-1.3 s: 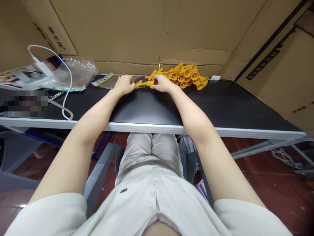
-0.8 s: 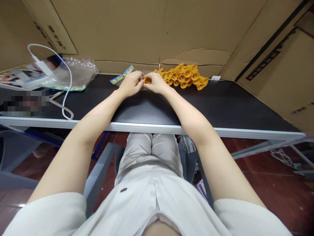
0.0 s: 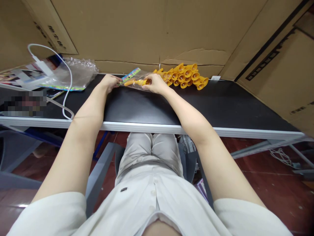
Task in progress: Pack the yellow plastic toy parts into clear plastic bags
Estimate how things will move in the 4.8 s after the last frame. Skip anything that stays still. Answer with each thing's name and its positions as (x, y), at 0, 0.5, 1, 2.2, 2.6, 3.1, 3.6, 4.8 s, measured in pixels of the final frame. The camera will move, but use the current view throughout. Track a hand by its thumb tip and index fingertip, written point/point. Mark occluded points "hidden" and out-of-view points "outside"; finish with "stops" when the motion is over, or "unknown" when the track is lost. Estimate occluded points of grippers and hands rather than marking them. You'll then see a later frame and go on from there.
clear plastic bag with colorful header: (135, 80) (140, 82) (140, 85) (128, 84) stops
yellow plastic toy horn: (136, 83) (136, 82) (133, 85) (122, 87) (122, 87) (123, 87) (123, 87) (121, 86)
left hand: (119, 85)/(122, 81) (124, 85)/(125, 81) (122, 87)/(124, 81) (118, 86)/(117, 81) (118, 85)/(117, 80) (117, 85)/(118, 82) (118, 85)/(118, 82) (116, 83)/(112, 80)
right hand: (143, 88)/(143, 83) (142, 88)/(143, 85) (140, 91)/(141, 86) (158, 77)/(154, 75) (158, 86)/(155, 79) (158, 86)/(155, 81) (153, 68)/(157, 74) (156, 75)/(155, 72)

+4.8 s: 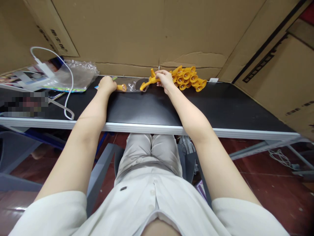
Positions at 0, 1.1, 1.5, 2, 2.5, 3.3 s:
clear plastic bag with colorful header: (127, 85) (137, 89) (139, 89) (141, 91) (140, 90) (138, 87)
yellow plastic toy horn: (121, 87) (128, 91) (130, 92) (134, 93) (135, 93) (132, 91)
yellow plastic toy horn: (149, 83) (143, 87) (142, 88) (141, 86) (141, 84) (137, 84)
left hand: (116, 84)/(112, 81) (125, 86)/(127, 87) (128, 87)/(129, 88) (134, 89)/(134, 89) (134, 88)/(134, 88) (128, 89)/(126, 89)
right hand: (156, 77)/(154, 74) (146, 91)/(147, 90) (145, 94)/(147, 92) (148, 90)/(146, 89) (145, 91)/(143, 87) (145, 93)/(140, 87)

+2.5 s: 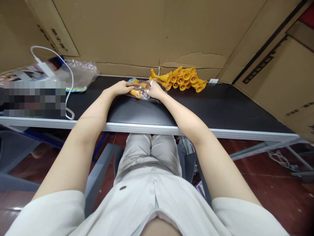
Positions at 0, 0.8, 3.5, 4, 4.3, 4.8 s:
clear plastic bag with colorful header: (140, 90) (137, 87) hidden (134, 87) stops
yellow plastic toy horn: (134, 93) (132, 91) hidden (125, 91) stops
yellow plastic toy horn: (141, 85) (137, 84) hidden (129, 83) stops
yellow plastic toy horn: (157, 77) (157, 77) (156, 75) (159, 67) (170, 63) (151, 79)
left hand: (134, 88)/(134, 88) (128, 89)/(126, 89) unknown
right hand: (145, 91)/(142, 87) (145, 94)/(140, 87) (159, 78)/(157, 80) (158, 72)/(159, 75) (163, 60)/(166, 64) (152, 85)/(146, 77)

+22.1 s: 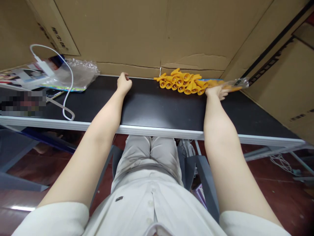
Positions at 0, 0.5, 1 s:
right hand: (209, 88)/(224, 82) (207, 92)/(214, 88) (206, 89)/(209, 90)

